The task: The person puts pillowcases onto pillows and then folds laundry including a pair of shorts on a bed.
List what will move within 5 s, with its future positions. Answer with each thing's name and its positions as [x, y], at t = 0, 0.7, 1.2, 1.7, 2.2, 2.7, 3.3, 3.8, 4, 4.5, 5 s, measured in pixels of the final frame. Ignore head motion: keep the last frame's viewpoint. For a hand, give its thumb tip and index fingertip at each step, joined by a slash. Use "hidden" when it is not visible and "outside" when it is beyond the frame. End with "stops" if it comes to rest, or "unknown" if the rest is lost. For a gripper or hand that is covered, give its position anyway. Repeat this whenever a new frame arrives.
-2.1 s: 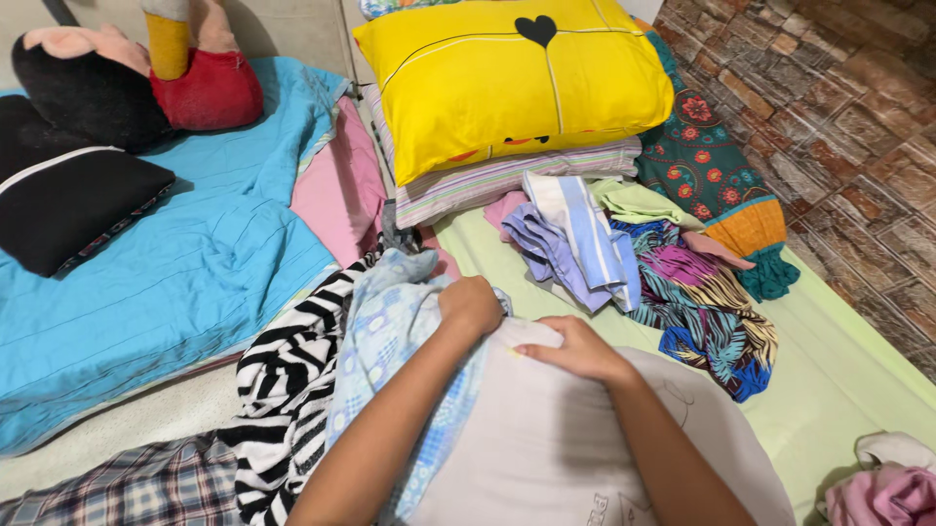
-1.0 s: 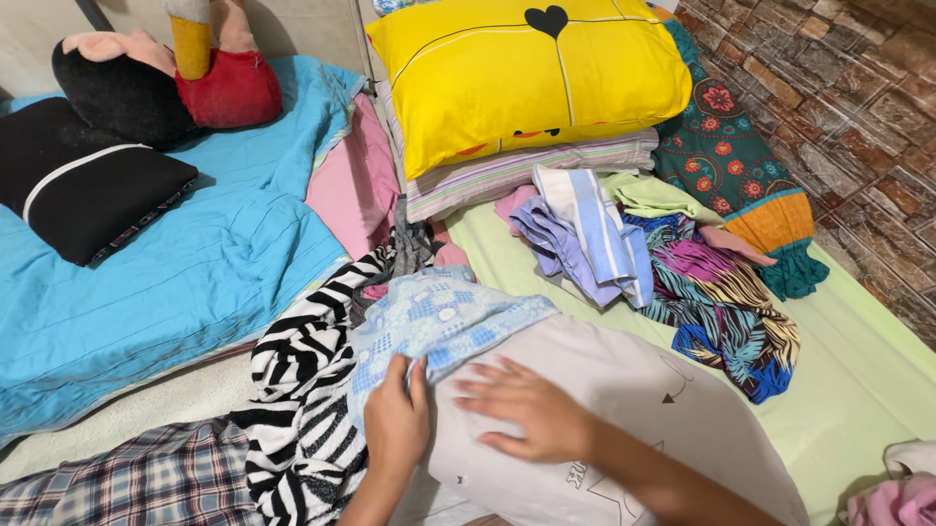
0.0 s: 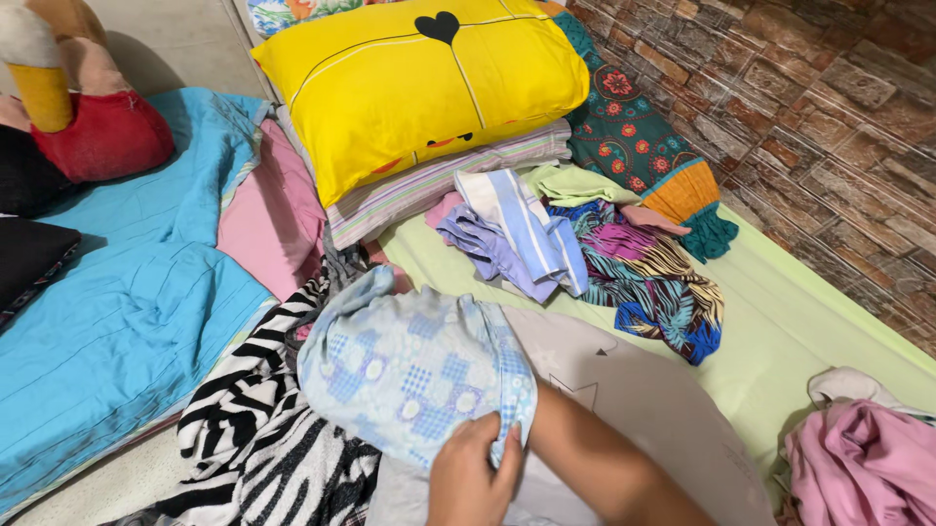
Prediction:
light blue patchwork pillowcase: [417, 373] [413, 371] [413, 382] [402, 395] [428, 407] [411, 388] [418, 403] [427, 387] [434, 388] [442, 365] [443, 376]
white pillow with star print: [585, 424] [570, 411] [571, 412] [579, 425] [579, 421] [569, 413] [548, 422] [557, 421] [562, 415] [575, 421] [593, 424]
left hand: [515, 430]/[502, 442] [521, 360]/[517, 362] [475, 346]/[453, 321] [503, 296]/[496, 299] [458, 294]/[451, 295] [500, 329]/[498, 317] [353, 388]/[347, 399] [403, 426]/[397, 436] [379, 407]/[372, 415] [499, 411]/[465, 392] [541, 410]/[527, 412]
right hand: [399, 387]/[393, 371] [507, 328]/[502, 318] [525, 306]/[528, 309] [509, 348]/[501, 349] [525, 336]/[512, 334] [519, 261]/[511, 268] [427, 319]/[425, 316] [477, 284]/[478, 282] [502, 302]/[516, 308] [553, 302]/[576, 322] [546, 296]/[556, 305]

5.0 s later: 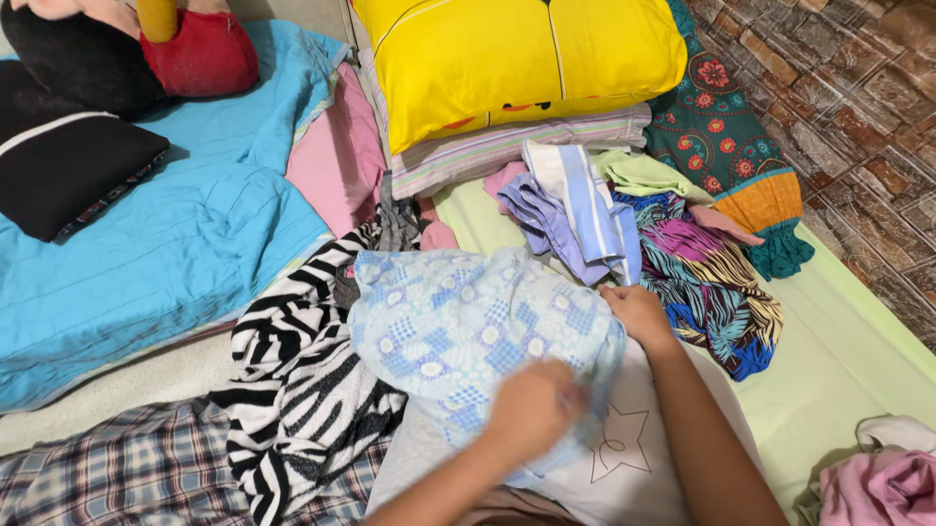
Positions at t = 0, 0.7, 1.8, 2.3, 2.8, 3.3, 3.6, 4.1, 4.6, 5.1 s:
light blue patchwork pillowcase: [483, 343] [492, 372] [469, 377] [479, 373] [473, 362] [470, 364] [476, 367] [484, 365] [491, 366] [477, 354]
white pillow with star print: [622, 424] [629, 406] [616, 392] [625, 394] [631, 390] [635, 386] [637, 384] [639, 388] [644, 397] [645, 384]
left hand: [579, 396]/[563, 395] [471, 385]/[461, 390] [487, 411]/[478, 431] [442, 363]/[443, 353] [426, 377]/[408, 355] [382, 410]/[383, 425] [446, 483]/[436, 498] [470, 289]/[453, 282] [526, 295]/[527, 294] [440, 271]/[424, 260]
right hand: [600, 288]/[607, 299] [456, 355]/[437, 313] [428, 318]/[420, 301] [453, 305]/[448, 303] [495, 277]/[496, 278] [499, 271]/[502, 274] [503, 274]/[507, 276] [506, 271]/[510, 274] [531, 263]/[520, 264] [512, 271]/[515, 274]

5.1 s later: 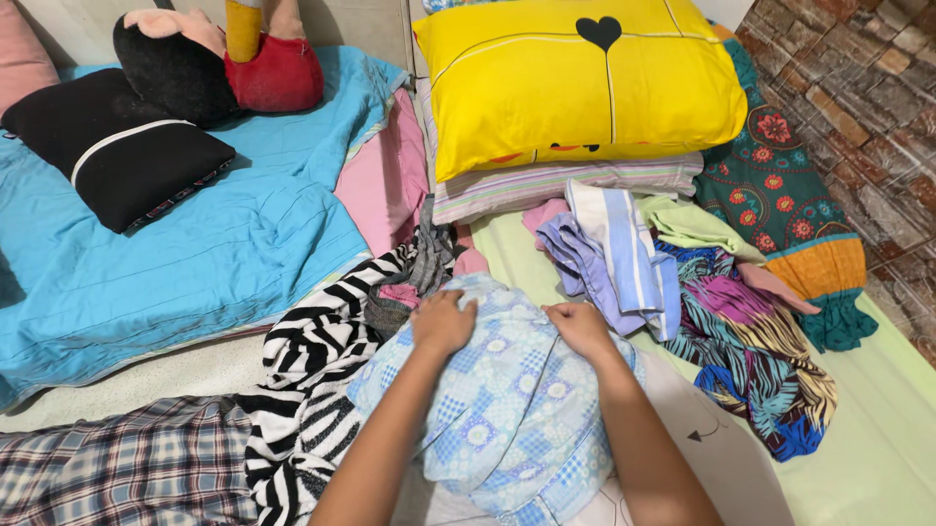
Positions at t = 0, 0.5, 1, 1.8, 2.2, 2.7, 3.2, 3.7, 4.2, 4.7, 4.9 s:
light blue patchwork pillowcase: [505, 392] [501, 394] [505, 392] [519, 407] [515, 397] [508, 402] [506, 408] stops
white pillow with star print: [680, 446] [674, 446] [678, 445] [695, 463] [691, 471] [679, 460] [662, 449] stops
left hand: [476, 304]/[461, 292] [468, 305]/[468, 304] [471, 305]/[470, 300] [556, 374]/[548, 375] [495, 418]/[489, 409] [493, 420]/[472, 428] [476, 436]/[469, 438] [366, 404]/[366, 409] [371, 391]/[376, 393] [351, 393]/[373, 388] [359, 382]/[379, 387]
right hand: [546, 311]/[549, 315] [537, 314]/[544, 316] [547, 314]/[567, 337] [565, 317]/[576, 331] [561, 320]/[570, 329] [557, 321]/[567, 331] [475, 397]/[464, 369] [481, 409]/[467, 392] [482, 403]/[472, 394] stops

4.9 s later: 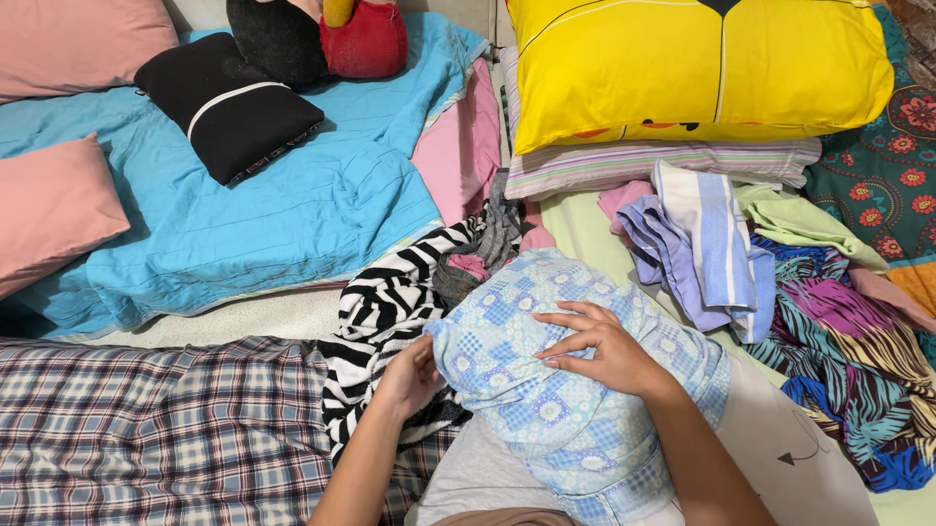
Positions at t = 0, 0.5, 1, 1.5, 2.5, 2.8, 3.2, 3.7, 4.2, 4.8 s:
light blue patchwork pillowcase: [573, 383] [570, 383] [568, 384] [566, 384] [576, 382] [579, 374] [578, 374] [591, 374] stops
white pillow with star print: [746, 453] [745, 454] [742, 456] [739, 455] [747, 451] [765, 449] [739, 462] [724, 468] [717, 469] [713, 486]
left hand: [428, 335]/[445, 343] [408, 342]/[425, 343] [405, 331]/[401, 327] [389, 326]/[397, 325] [559, 365]/[551, 341] [558, 353]/[561, 333] [630, 309]/[612, 292] [646, 293]/[635, 296] stops
right hand: [552, 369]/[541, 361] [551, 370]/[540, 362] [551, 370]/[540, 362] [550, 371]/[540, 363] [580, 378]/[576, 374] [606, 297]/[598, 284] [638, 309]/[641, 307] [675, 328]/[669, 328] [672, 326]/[667, 327] [667, 330]/[664, 303]

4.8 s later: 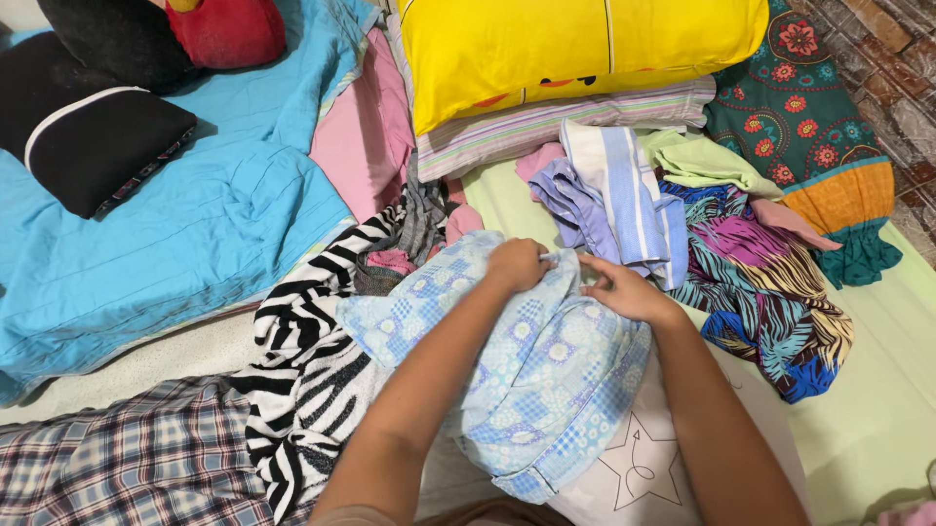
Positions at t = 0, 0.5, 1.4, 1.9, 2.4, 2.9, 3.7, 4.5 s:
light blue patchwork pillowcase: [519, 358] [507, 354] [497, 350] [500, 368] [512, 363] [479, 371] [375, 363] [416, 371]
white pillow with star print: [643, 438] [659, 438] [625, 465] [621, 462] [634, 458] [637, 494] [607, 430] [616, 465]
left hand: [557, 267]/[549, 260] [560, 377]/[536, 329] [520, 429]/[513, 429] [500, 342]/[483, 336] [592, 289]/[576, 281] [581, 269]/[566, 278] [430, 407]/[412, 414] [590, 405]/[576, 407]
right hand: [586, 293]/[581, 266] [624, 304]/[621, 298] [609, 306]/[603, 300] [593, 315]/[615, 306] [598, 326]/[602, 323] [583, 338]/[607, 314] [461, 469]/[481, 448] [533, 323]/[525, 310]

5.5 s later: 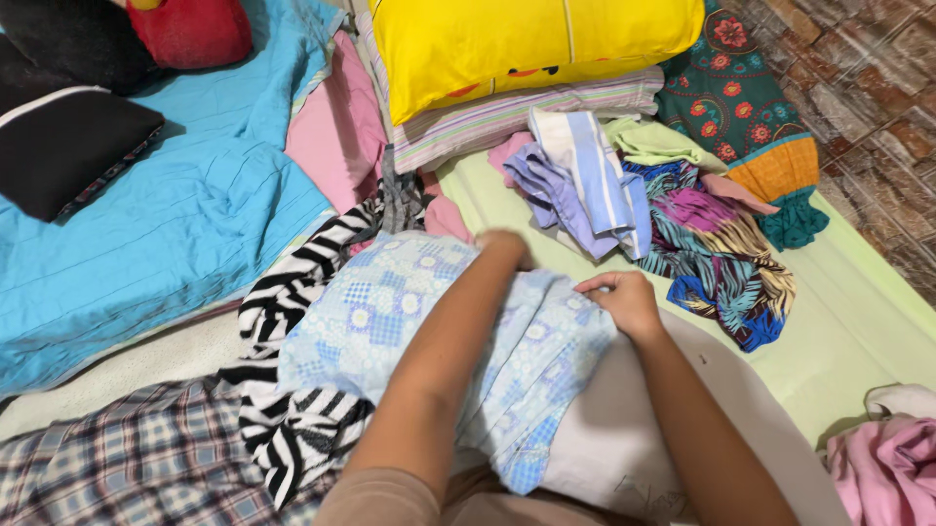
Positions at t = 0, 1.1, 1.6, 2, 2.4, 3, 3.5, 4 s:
light blue patchwork pillowcase: [468, 351] [453, 375] [445, 362] [454, 348] [449, 344] [451, 343] [457, 348] [462, 347]
white pillow with star print: [629, 424] [685, 398] [663, 384] [680, 383] [671, 380] [670, 382] [647, 386] [632, 403]
left hand: [531, 274]/[514, 255] [527, 287]/[497, 261] [508, 273]/[478, 264] [597, 249]/[582, 253] [570, 231]/[551, 244] [575, 236]/[565, 257] [590, 248]/[577, 257] [574, 245]/[562, 247]
right hand: [586, 297]/[581, 289] [550, 344]/[549, 319] [519, 316]/[545, 293] [567, 301]/[584, 304] [572, 276]/[566, 274] [575, 270]/[565, 280] [627, 256]/[609, 253] [623, 262]/[605, 256]

